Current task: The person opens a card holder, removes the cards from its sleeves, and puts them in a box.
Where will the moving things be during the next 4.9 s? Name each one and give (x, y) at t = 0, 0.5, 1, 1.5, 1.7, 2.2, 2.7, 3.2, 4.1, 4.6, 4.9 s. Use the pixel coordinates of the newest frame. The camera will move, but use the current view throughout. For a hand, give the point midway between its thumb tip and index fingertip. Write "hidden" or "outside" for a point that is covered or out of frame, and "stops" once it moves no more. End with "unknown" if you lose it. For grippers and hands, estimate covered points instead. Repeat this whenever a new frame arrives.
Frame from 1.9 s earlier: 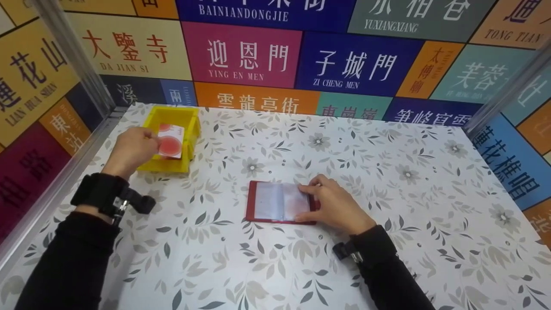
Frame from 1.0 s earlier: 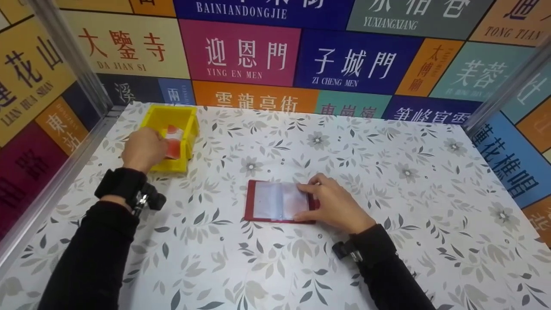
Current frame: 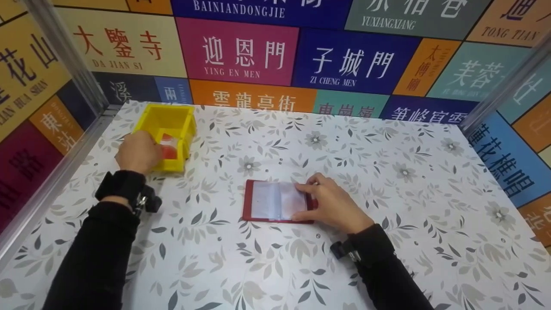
left hand: (166, 148) (160, 145) (161, 142) (199, 151) (239, 173) (286, 198) (289, 201) (286, 200) (300, 198) stops

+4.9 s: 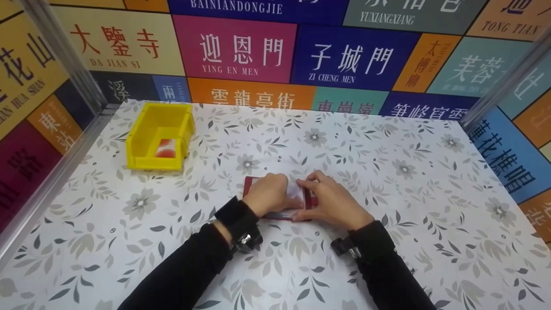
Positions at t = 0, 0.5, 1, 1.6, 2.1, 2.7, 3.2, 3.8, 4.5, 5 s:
clear plastic sleeve page of the card holder: (294, 195) (289, 196) (274, 195) (268, 194) (264, 194) (262, 196) (262, 197) (263, 198) (270, 199) (270, 199)
left hand: (300, 197) (292, 194) (284, 183) (273, 181) (263, 183) (256, 189) (258, 189) (259, 188) (281, 191) (283, 189)

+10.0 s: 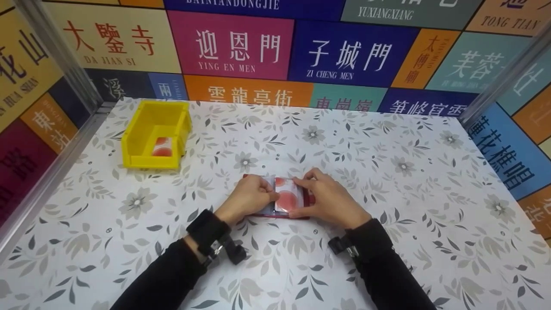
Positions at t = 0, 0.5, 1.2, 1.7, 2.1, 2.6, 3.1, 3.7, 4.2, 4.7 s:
red and white card: (288, 195) (286, 195) (281, 195) (280, 194) (279, 195) (278, 194) (276, 194) (274, 192) (273, 191) (270, 190)
left hand: (282, 195) (281, 195) (276, 194) (275, 194) (274, 193) (272, 194) (270, 193) (269, 190) (269, 188) (266, 186)

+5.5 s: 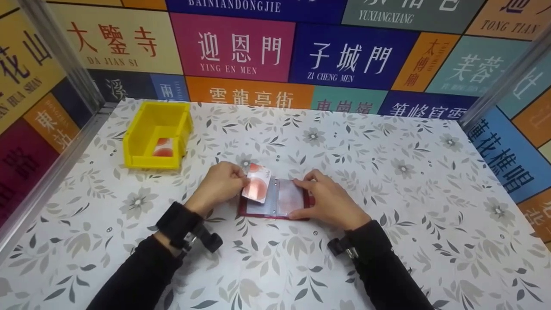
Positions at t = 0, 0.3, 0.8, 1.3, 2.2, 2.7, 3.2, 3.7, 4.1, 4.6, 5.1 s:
red and white card: (257, 183) (249, 179) (238, 171) (231, 166) (214, 158) (205, 155) (199, 153) (192, 150) (186, 148) (176, 146) (167, 142)
left hand: (251, 181) (244, 176) (232, 169) (227, 165) (209, 158) (202, 154) (194, 153) (188, 150) (182, 148) (172, 145) (162, 142)

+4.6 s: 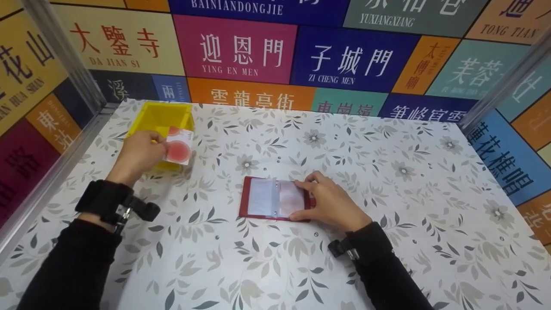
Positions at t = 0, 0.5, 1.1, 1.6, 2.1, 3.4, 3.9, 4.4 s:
red and white card: (178, 146) (169, 143) (159, 140) (159, 139) (166, 142) (169, 148) stops
left hand: (174, 146) (163, 143) (154, 140) (154, 139) (161, 143) (168, 140) (227, 156) (284, 192)

